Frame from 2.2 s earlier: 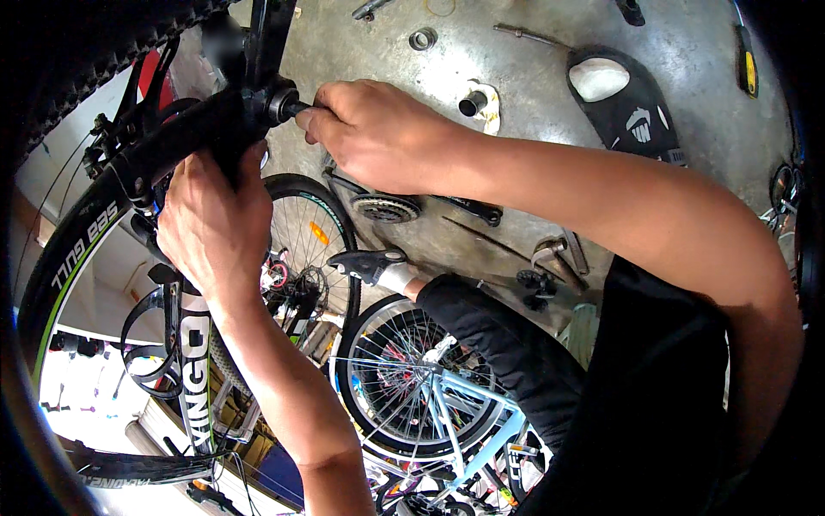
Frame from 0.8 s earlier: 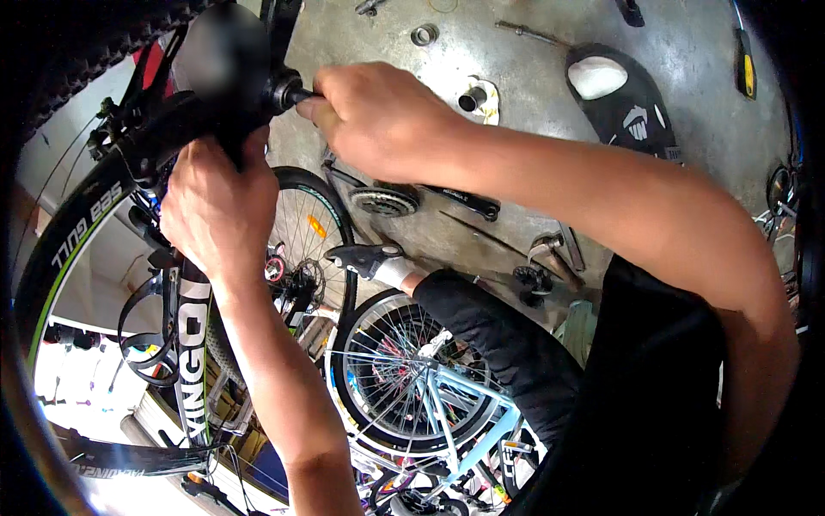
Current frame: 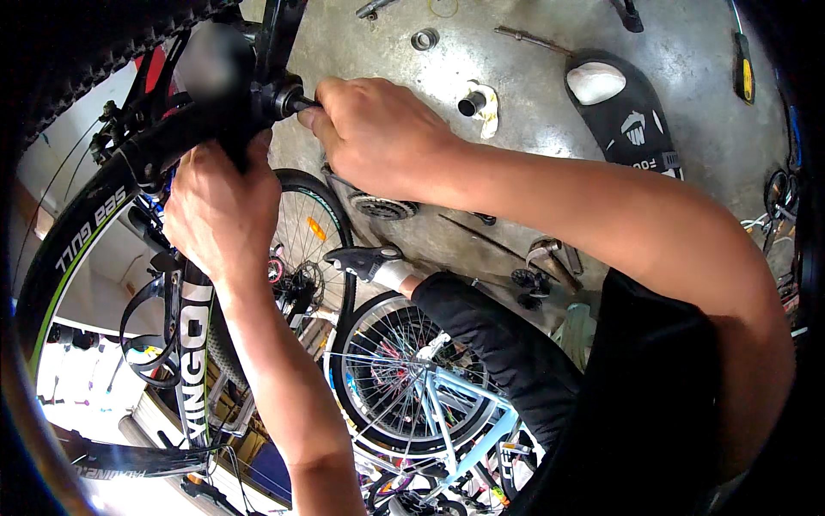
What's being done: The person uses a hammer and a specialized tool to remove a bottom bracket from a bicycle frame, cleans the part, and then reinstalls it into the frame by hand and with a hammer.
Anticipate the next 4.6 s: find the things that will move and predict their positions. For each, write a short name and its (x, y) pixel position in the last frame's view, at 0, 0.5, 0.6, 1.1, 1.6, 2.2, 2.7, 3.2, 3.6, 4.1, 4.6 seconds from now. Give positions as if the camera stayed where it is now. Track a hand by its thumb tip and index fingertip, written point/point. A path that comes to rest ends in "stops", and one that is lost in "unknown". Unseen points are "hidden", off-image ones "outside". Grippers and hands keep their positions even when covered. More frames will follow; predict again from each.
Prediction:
right hand: (310, 121)/(339, 123) (308, 112)/(339, 118) (311, 115)/(340, 120) (299, 111)/(336, 122) (308, 113)/(343, 116) (304, 115)/(332, 116) (307, 116)/(348, 119) (307, 115)/(346, 120) (313, 119)/(347, 120) (308, 110)/(343, 118) (422, 65)/(423, 69)

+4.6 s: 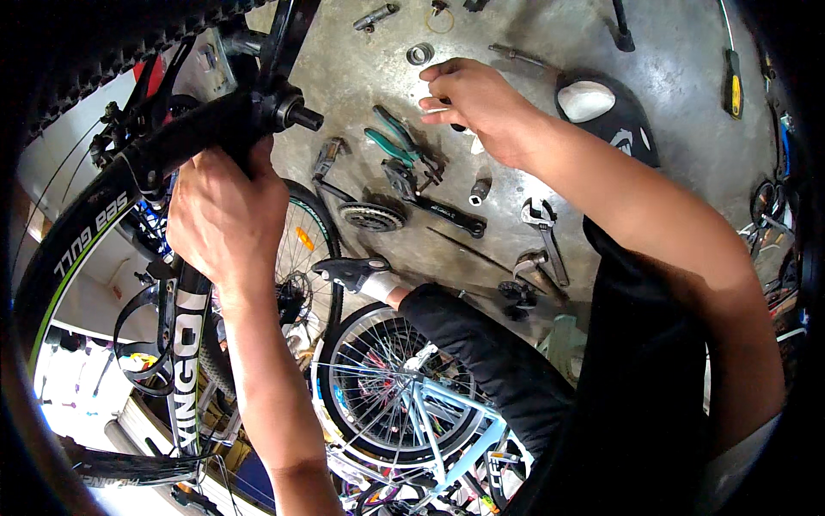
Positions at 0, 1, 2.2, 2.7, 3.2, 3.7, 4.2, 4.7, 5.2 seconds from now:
dark threaded bottom bracket cup: hidden (357, 109) (338, 124) (340, 120) (351, 101) (317, 118) (299, 107) stops
right hand: (418, 80)/(417, 84) (360, 117)/(336, 99) (341, 121)/(328, 105) (346, 119)/(331, 103) (354, 103)/(346, 100) (327, 118)/(325, 114) (303, 134)/(332, 94) (298, 137)/(333, 96) (297, 140)/(332, 102)

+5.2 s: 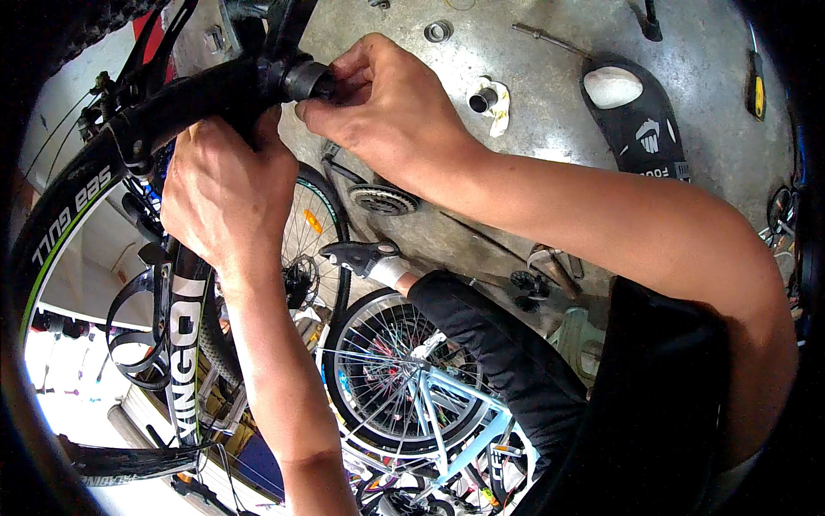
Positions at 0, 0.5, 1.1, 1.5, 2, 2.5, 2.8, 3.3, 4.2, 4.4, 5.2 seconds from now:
right hand: (307, 113)/(346, 75) (304, 112)/(344, 77) (298, 110)/(347, 105) (294, 111)/(345, 103) (294, 109)/(344, 105) (294, 111)/(343, 95) (292, 110)/(341, 95) (293, 98)/(337, 106) (310, 64)/(302, 127) (294, 94)/(330, 108) (308, 114)/(361, 87)

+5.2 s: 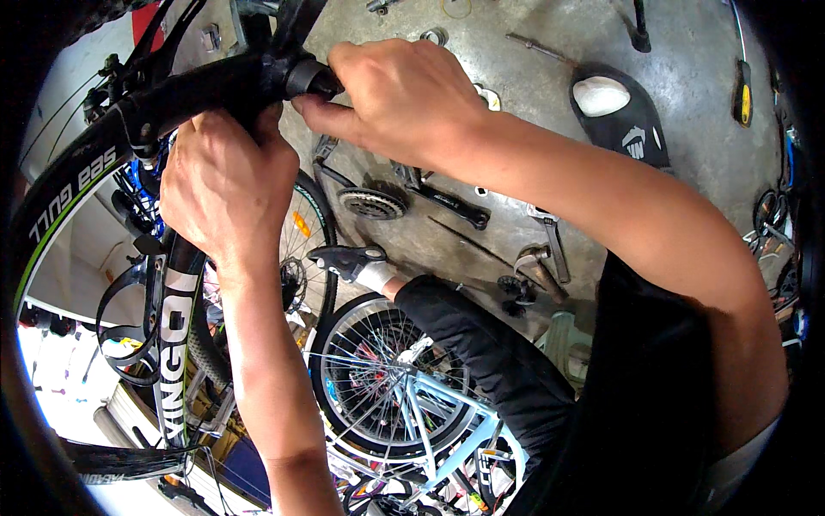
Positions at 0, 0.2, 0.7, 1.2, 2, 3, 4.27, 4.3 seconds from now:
left hand: (266, 114)/(226, 134) (265, 112)/(225, 133) (265, 115)/(229, 138) (276, 120)/(237, 145) (311, 107)/(237, 146) stops
right hand: (307, 113)/(358, 89) (299, 96)/(339, 97) (301, 110)/(353, 103) (332, 67)/(334, 127) (355, 44)/(298, 22) (355, 51)/(290, 12) (344, 56)/(284, 19) (343, 57)/(282, 20)

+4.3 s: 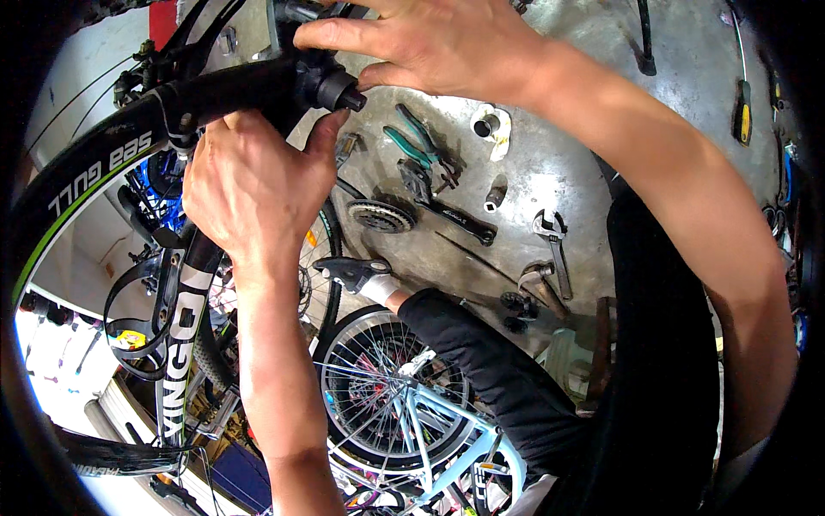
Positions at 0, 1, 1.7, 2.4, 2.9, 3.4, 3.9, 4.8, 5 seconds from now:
dark threaded bottom bracket cup: (336, 90) (336, 90) (330, 78) (333, 82) (383, 111) (339, 89) (340, 87) (343, 81) (338, 89)
left hand: (336, 117)/(252, 133) (322, 129)/(241, 141) (280, 127)/(231, 130) (277, 133)/(240, 126) (288, 130)/(247, 131) (282, 132)/(248, 130) (290, 130)/(246, 133) (266, 130)/(247, 134) (262, 133)/(248, 129)
right hand: (371, 65)/(314, 24) (405, 117)/(400, 70) (323, 116)/(362, 88) (323, 116)/(375, 97) (374, 141)/(410, 132) (331, 122)/(381, 110) (330, 112)/(380, 106) (341, 122)/(402, 106) (385, 119)/(406, 66)

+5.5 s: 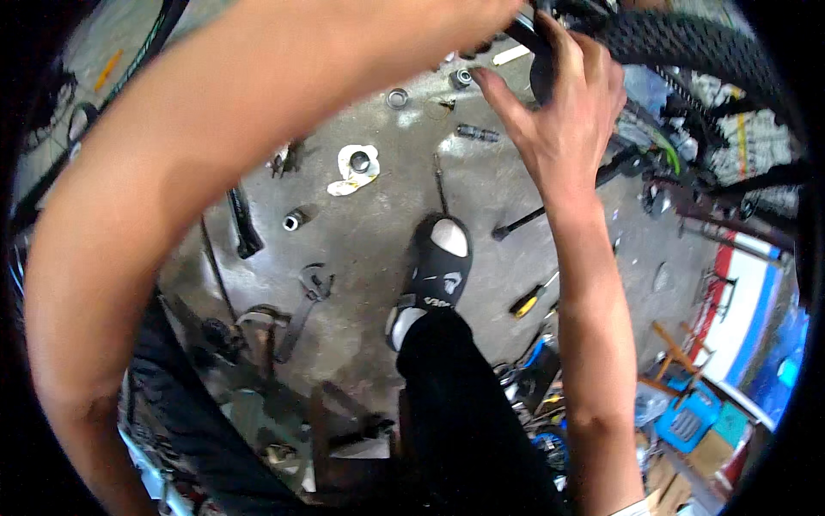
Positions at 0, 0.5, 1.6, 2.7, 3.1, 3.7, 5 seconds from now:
left hand: outside (521, 81)/(482, 85) (520, 58)/(505, 69) (510, 48)/(513, 59) (507, 50)/(488, 56) (451, 43)/(511, 70) (451, 40)/(516, 63)
right hand: (501, 79)/(548, 30) (523, 89)/(570, 28) (526, 88)/(578, 40) (528, 90)/(574, 37) (529, 92)/(570, 38) (508, 87)/(557, 32) (519, 91)/(550, 36)

